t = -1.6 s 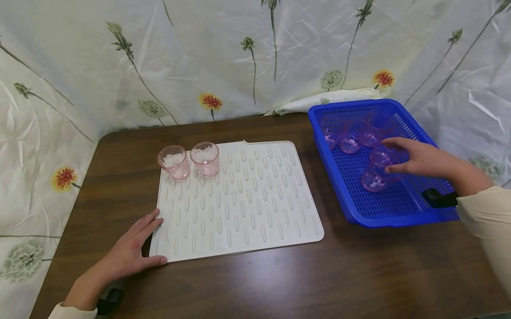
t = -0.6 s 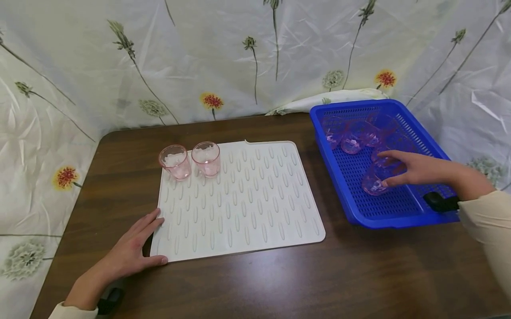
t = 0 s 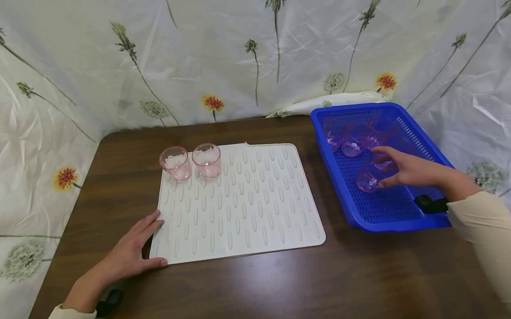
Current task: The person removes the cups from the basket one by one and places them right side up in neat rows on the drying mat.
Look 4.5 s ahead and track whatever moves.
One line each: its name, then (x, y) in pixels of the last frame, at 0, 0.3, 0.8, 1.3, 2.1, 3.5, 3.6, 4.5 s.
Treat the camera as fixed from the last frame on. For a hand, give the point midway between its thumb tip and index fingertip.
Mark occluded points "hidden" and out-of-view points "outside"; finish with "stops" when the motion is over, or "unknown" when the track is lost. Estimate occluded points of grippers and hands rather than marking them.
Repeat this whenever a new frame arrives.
clear pink cup: (374, 175) (371, 171) (369, 170) (366, 169) (365, 167) (259, 116) (251, 120) (236, 150)
right hand: (378, 168) (374, 166) (373, 164) (371, 164) (371, 162) (269, 112) (262, 116) (246, 146)

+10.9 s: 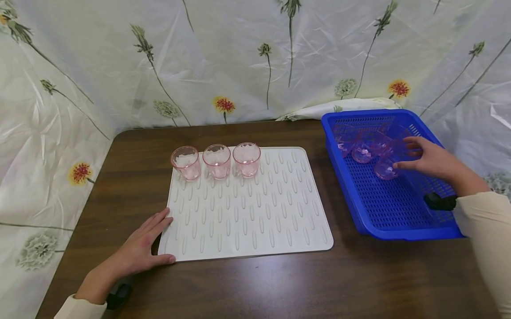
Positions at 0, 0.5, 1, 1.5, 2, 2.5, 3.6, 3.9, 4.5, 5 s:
clear pink cup: (394, 161) (389, 164) (387, 162) (387, 162) (388, 163) (396, 144) (335, 126) (315, 133) (293, 142) (290, 143)
right hand: (403, 152) (391, 158) (390, 156) (391, 156) (392, 156) (402, 138) (340, 122) (320, 129) (298, 139) (296, 141)

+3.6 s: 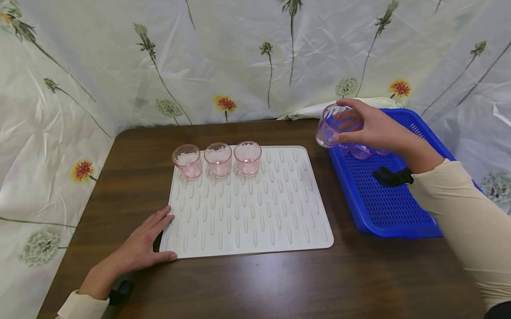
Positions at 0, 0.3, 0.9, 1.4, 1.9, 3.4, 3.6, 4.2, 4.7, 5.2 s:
clear pink cup: (336, 125) (316, 131) (295, 141) (291, 142) (286, 145) (278, 156) stops
right hand: (341, 121) (321, 128) (299, 138) (297, 140) (293, 143) (286, 152) (286, 152) (286, 151) (296, 140) (326, 126)

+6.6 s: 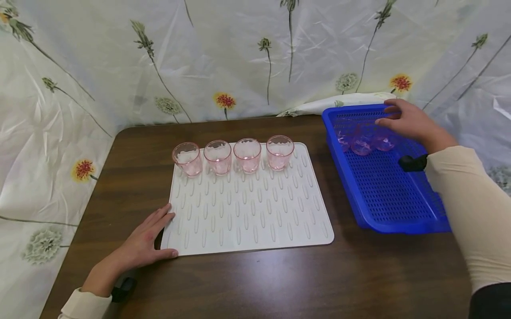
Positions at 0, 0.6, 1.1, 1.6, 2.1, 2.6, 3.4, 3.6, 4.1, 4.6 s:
clear pink cup: (364, 140) (364, 140) (365, 139) (367, 143) (368, 149) (367, 152) (368, 151) (368, 151) (377, 139) (355, 118)
right hand: (385, 111) (381, 117) (370, 130) (370, 136) (370, 142) (369, 146) (371, 146) (371, 146) (379, 131) (359, 113)

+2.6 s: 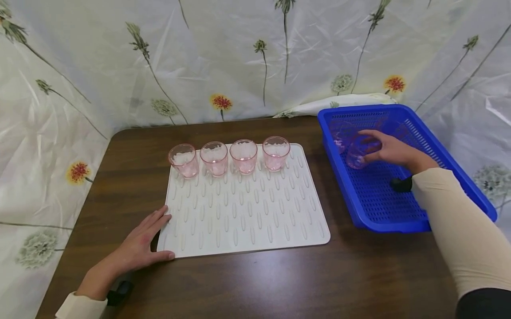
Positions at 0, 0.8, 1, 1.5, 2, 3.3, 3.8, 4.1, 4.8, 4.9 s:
clear pink cup: (362, 152) (362, 150) (362, 151) (371, 139) (349, 117) (195, 180) (180, 188) (180, 191) stops
right hand: (364, 146) (366, 146) (366, 146) (374, 132) (353, 113) (205, 177) (189, 183) (191, 186) stops

